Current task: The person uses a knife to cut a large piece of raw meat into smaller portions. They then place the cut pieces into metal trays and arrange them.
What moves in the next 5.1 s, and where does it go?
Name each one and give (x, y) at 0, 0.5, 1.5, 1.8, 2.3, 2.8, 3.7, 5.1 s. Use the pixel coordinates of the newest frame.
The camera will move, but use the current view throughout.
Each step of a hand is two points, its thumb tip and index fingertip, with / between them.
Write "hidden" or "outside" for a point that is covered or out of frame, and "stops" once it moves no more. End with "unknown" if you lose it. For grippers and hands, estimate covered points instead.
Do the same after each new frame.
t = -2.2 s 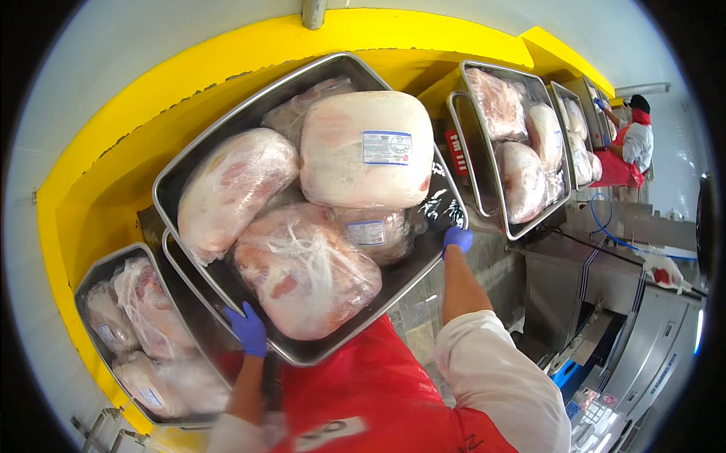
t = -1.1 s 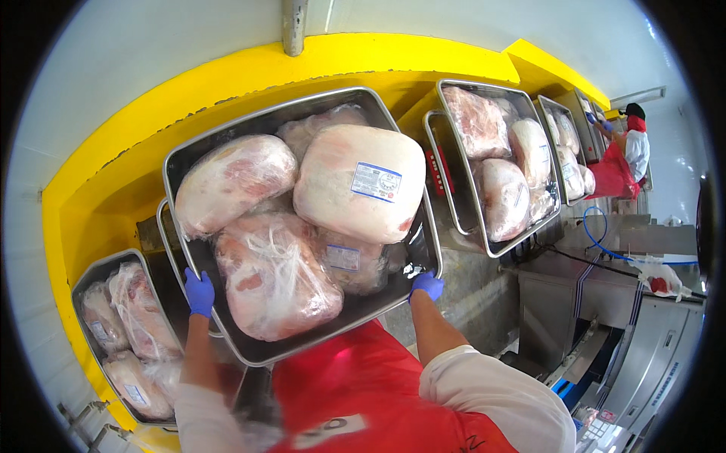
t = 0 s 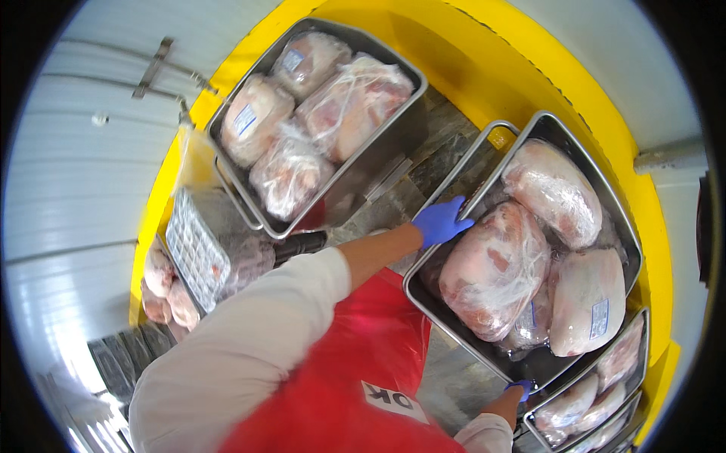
steel meat cart with four wrapped cuts (FM 54): (312, 125) (312, 125) (291, 124) (299, 122) (300, 122) (291, 130) (291, 137) (287, 120)
left hand: (472, 224)/(461, 197) (289, 306)/(281, 299) (293, 207)/(267, 196) (309, 211)/(275, 196) (302, 206)/(278, 200) (281, 216)/(263, 203) (242, 223)/(233, 224) (314, 224)/(305, 211)
right hand: (527, 381)/(523, 382) (507, 374)/(496, 379) (414, 123)/(412, 92) (425, 119)/(423, 97) (414, 121)/(415, 108) (401, 149)/(405, 139) (385, 177)/(392, 162) (301, 169)/(301, 159)

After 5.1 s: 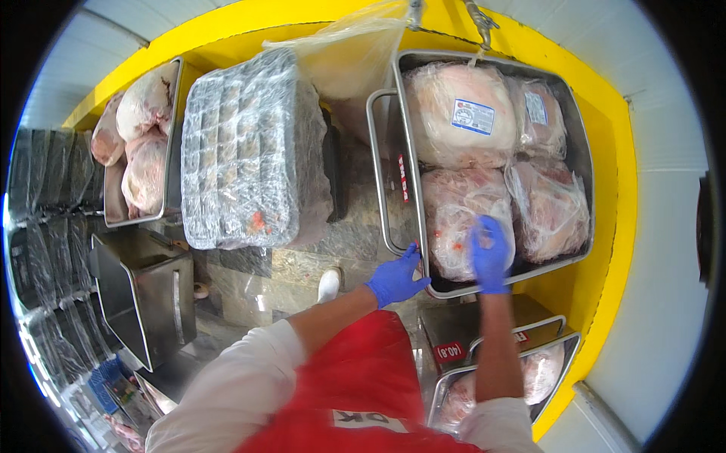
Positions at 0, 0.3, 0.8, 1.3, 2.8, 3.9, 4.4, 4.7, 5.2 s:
steel meat cart with four wrapped cuts (FM 54): (501, 170) (504, 174) (503, 174) (504, 191) (479, 206) (404, 264) (377, 278) (371, 288) (371, 278)
left hand: (425, 279)/(420, 250) (334, 304)/(324, 284) (264, 349)/(253, 336) (259, 257)/(242, 234) (244, 180)/(239, 142) (247, 177)/(242, 140) (253, 161)/(249, 127) (258, 151)/(255, 118) (421, 139)/(421, 114)
right hand: (471, 231)/(478, 220) (373, 204)/(387, 207) (376, 204)/(380, 208) (403, 267)/(406, 270) (392, 242)/(401, 242) (294, 317)/(297, 315) (283, 336)/(289, 336) (295, 353)/(303, 364) (287, 338)/(283, 337)

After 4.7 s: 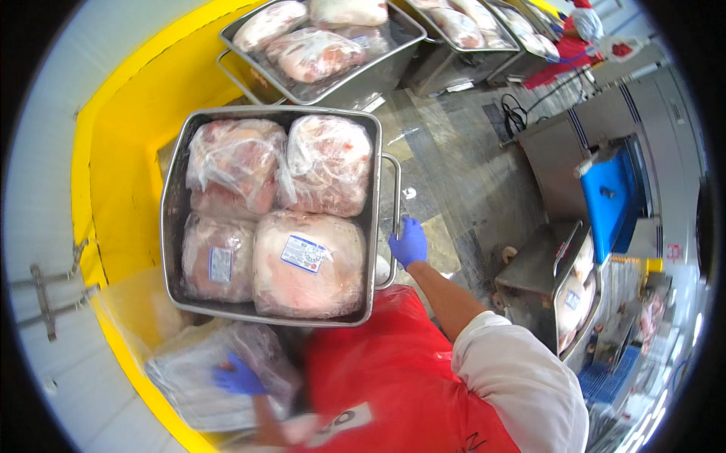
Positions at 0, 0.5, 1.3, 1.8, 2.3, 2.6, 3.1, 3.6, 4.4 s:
steel meat cart with four wrapped cuts (FM 54): (272, 213) (273, 218) (282, 219) (293, 211) (303, 213) (299, 211) (290, 214) (289, 215) (322, 206)
left hand: (226, 354)/(207, 366) (170, 248)/(163, 257) (195, 285)/(192, 300) (209, 286)/(202, 292) (219, 282)/(219, 295) (213, 280)/(212, 293) (191, 257)/(187, 266) (181, 250)/(175, 259) (205, 278)/(201, 286)
right hand: (390, 234)/(402, 219) (392, 251)/(398, 255) (416, 217)/(423, 221) (423, 196)/(430, 199) (427, 176)/(435, 178) (428, 185)/(437, 191) (421, 221)/(429, 230) (412, 242)/(417, 248) (435, 199)/(440, 204)

